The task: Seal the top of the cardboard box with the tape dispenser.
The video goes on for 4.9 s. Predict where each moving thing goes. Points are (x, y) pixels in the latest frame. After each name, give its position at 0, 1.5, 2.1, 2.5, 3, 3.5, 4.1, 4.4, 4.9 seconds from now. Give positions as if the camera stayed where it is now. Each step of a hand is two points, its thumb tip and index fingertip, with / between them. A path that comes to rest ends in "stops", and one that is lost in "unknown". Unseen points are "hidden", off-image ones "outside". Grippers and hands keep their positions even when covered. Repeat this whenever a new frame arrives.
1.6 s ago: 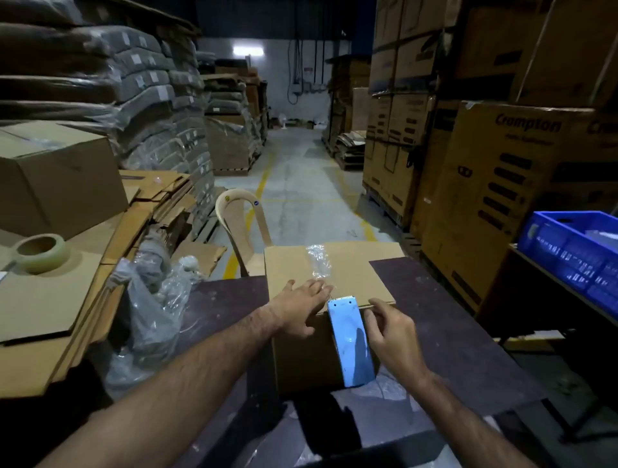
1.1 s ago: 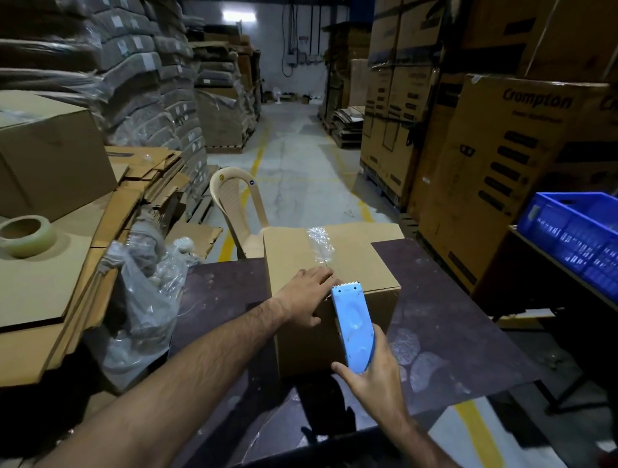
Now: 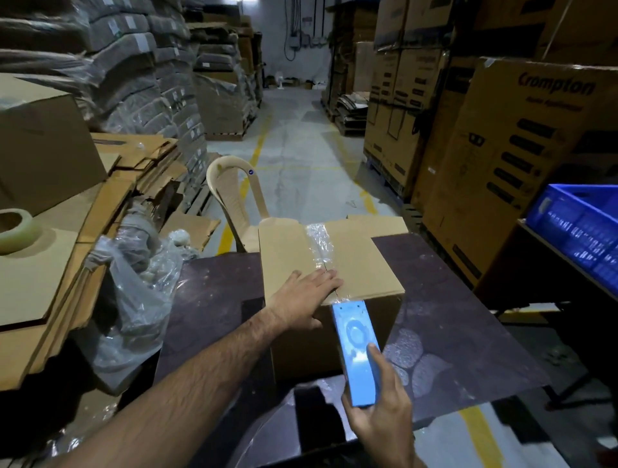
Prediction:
blue tape dispenser: (356, 351) (366, 410) (369, 412) (363, 383) (361, 371) (360, 360) (360, 355) (365, 374) (368, 376)
left hand: (318, 323)/(339, 276) (344, 307)/(343, 277) (341, 307)/(342, 278) (339, 301)/(341, 277) (339, 298)/(341, 275) stops
right hand: (342, 408)/(365, 349) outside (329, 440)/(364, 370) (342, 368)/(355, 344) (332, 344)/(350, 338) (330, 324)/(346, 325) (331, 317)/(348, 325) (348, 334)/(362, 354) (353, 335)/(367, 339)

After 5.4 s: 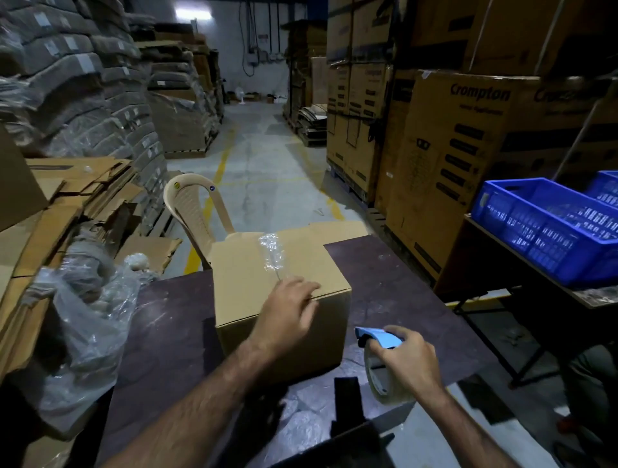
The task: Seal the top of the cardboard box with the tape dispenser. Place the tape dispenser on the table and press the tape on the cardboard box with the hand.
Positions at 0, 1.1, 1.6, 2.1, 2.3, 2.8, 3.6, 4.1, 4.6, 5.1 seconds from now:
blue tape dispenser: (383, 361) (394, 330) (396, 335) (401, 335) (410, 333) (393, 348) stops
left hand: (315, 301)/(318, 285) (375, 343)/(387, 334) (380, 342)/(393, 341) (379, 330)/(390, 329) (381, 315)/(383, 307) (336, 283)/(324, 256) (290, 321)/(272, 272) (291, 325)/(273, 274) (289, 320)/(278, 275) (288, 322)/(279, 288)
right hand: (371, 341)/(384, 328) (398, 356)/(398, 332) (398, 357)/(391, 336) (403, 333)/(399, 321) (414, 311)/(400, 287) (378, 276)/(365, 252) (294, 316)/(304, 296) (307, 347)/(304, 297) (300, 301)/(297, 289) (298, 286)/(287, 284)

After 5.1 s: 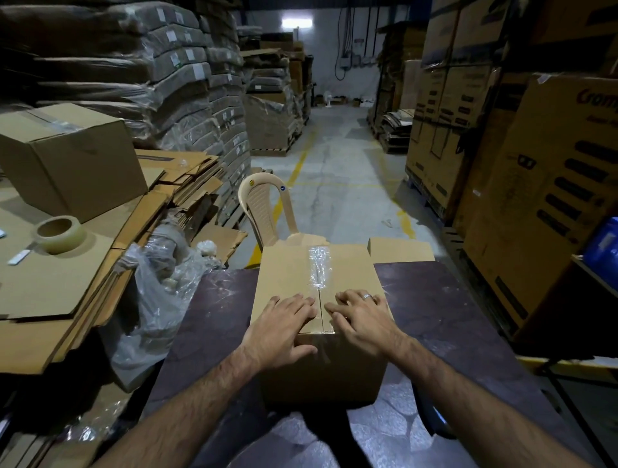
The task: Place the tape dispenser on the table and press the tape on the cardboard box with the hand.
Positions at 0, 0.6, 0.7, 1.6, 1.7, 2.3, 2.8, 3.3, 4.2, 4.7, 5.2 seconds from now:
left hand: (318, 346)/(315, 307) (317, 349)/(316, 320) (318, 349)/(318, 317) (319, 346)/(311, 298) (319, 346)/(310, 296) (317, 341)/(305, 287) stops
right hand: (333, 311)/(324, 305) (337, 317)/(325, 311) (335, 321)/(324, 313) (331, 314)/(321, 310) (331, 319)/(323, 316) (322, 317)/(323, 316) (324, 326)/(320, 325) (319, 307)/(313, 308) (326, 319)/(321, 320) (322, 311)/(316, 312) (329, 330)/(321, 329)

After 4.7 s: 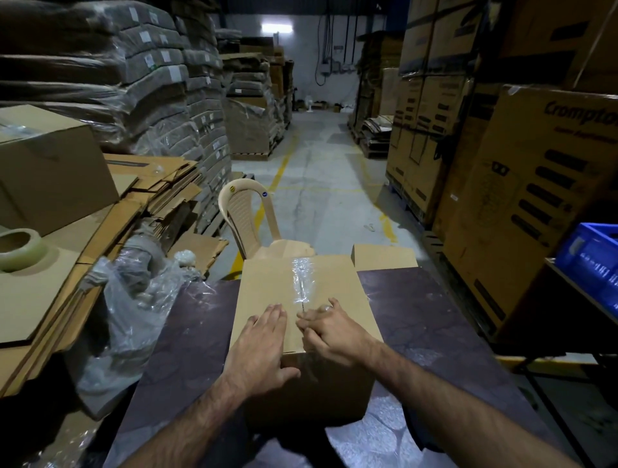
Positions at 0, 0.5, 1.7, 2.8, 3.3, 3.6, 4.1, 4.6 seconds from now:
right hand: (307, 331)/(301, 330) (314, 351)/(306, 349) (303, 319)/(304, 318) (307, 341)/(305, 340) (305, 350)/(304, 353) (302, 314)/(302, 315) (303, 326)/(301, 329) (307, 326)/(305, 321)

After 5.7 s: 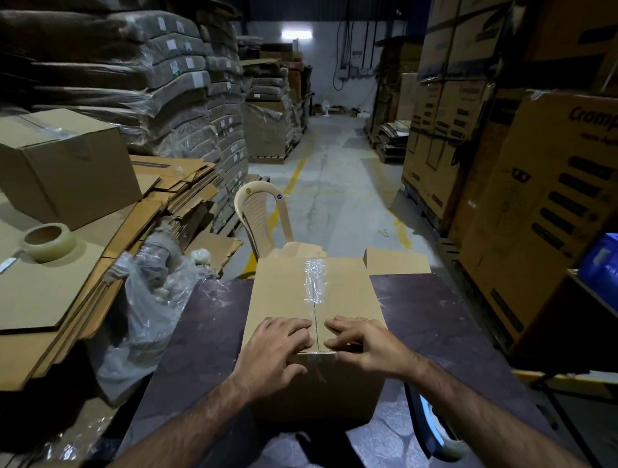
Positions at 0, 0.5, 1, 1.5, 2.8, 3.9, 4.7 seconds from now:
left hand: (310, 375)/(310, 346) (311, 367)/(310, 325) (309, 364)/(308, 303) (313, 364)/(309, 309) (316, 365)/(312, 321) (314, 360)/(311, 341) (317, 359)/(315, 315)
right hand: (337, 356)/(328, 344) (321, 357)/(315, 320) (317, 352)/(317, 304) (319, 351)/(322, 313) (328, 324)/(322, 330) (333, 321)/(321, 331) (328, 340)/(319, 331)

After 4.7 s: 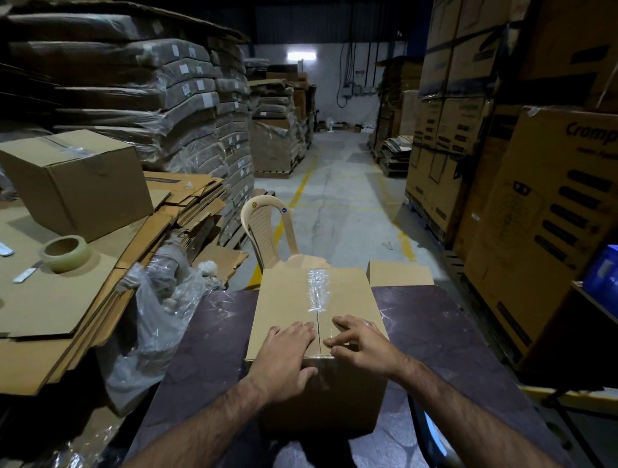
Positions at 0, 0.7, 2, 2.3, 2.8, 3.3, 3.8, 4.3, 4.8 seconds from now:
left hand: (319, 365)/(318, 323) (321, 370)/(308, 312) (322, 369)/(314, 312) (323, 369)/(315, 324) (324, 371)/(315, 327) (321, 369)/(316, 312) (324, 372)/(317, 335) stops
right hand: (330, 347)/(321, 338) (328, 363)/(314, 347) (334, 332)/(324, 340) (333, 322)/(319, 326) (335, 321)/(321, 328) (329, 312)/(319, 307) (335, 343)/(323, 337) (338, 340)/(324, 337) (332, 351)/(324, 331)

